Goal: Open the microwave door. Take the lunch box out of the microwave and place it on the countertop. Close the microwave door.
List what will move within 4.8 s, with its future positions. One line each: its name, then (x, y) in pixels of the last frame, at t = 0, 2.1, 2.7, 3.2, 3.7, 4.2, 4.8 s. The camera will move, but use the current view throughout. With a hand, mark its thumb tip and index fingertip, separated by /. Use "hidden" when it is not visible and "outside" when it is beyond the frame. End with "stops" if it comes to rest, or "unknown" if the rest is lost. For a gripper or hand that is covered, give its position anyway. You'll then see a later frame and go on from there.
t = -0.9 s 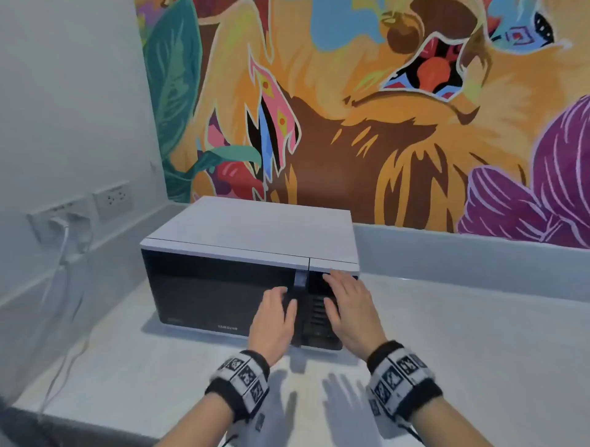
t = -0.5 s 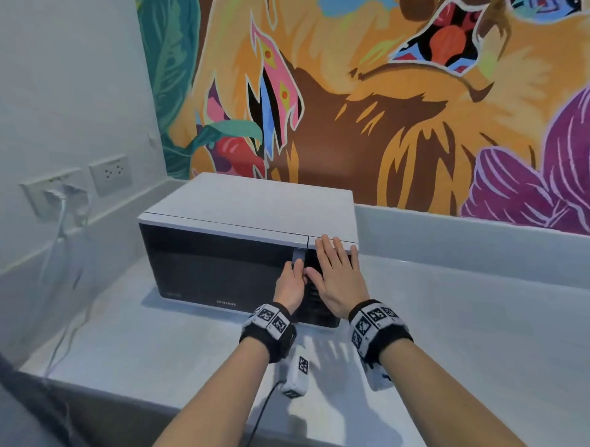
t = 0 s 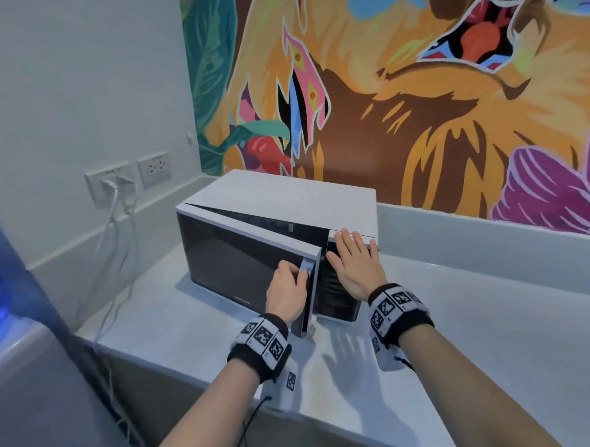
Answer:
black microwave door: (244, 266) (164, 287) (164, 287) (164, 287) (164, 287) (164, 287) (206, 298)
clear plastic lunch box: hidden (268, 245) (330, 324) (435, 345) (432, 340) (421, 328) (421, 328)
left hand: (306, 269)/(301, 273) (249, 243)/(245, 248) (308, 324)/(286, 305) (412, 342)/(389, 316) (413, 330)/(387, 308) (207, 276)/(198, 259) (208, 307)/(214, 321)
right hand: (332, 253)/(338, 233) (287, 257)/(286, 260) (345, 339)/(345, 329) (459, 356)/(461, 346) (455, 351)/(464, 351) outside (325, 261)/(315, 257)

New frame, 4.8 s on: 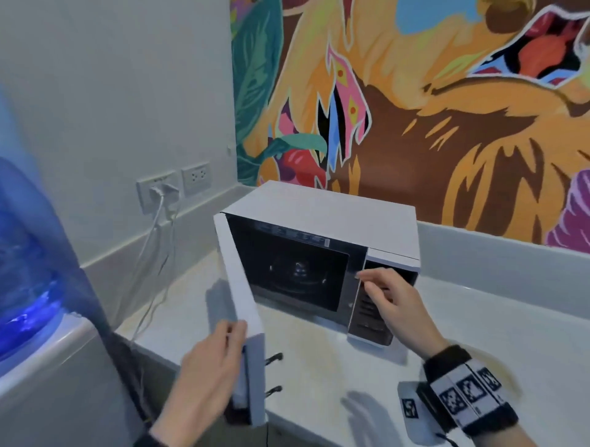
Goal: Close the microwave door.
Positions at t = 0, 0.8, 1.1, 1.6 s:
black microwave door: (238, 309) (281, 275) stops
left hand: (250, 324)/(254, 337) (357, 290)/(350, 284) (359, 286)/(353, 280) (360, 291)/(352, 274)
right hand: (367, 284)/(356, 278) (364, 268)/(356, 255) (366, 266)/(357, 253) (372, 281)/(368, 261)

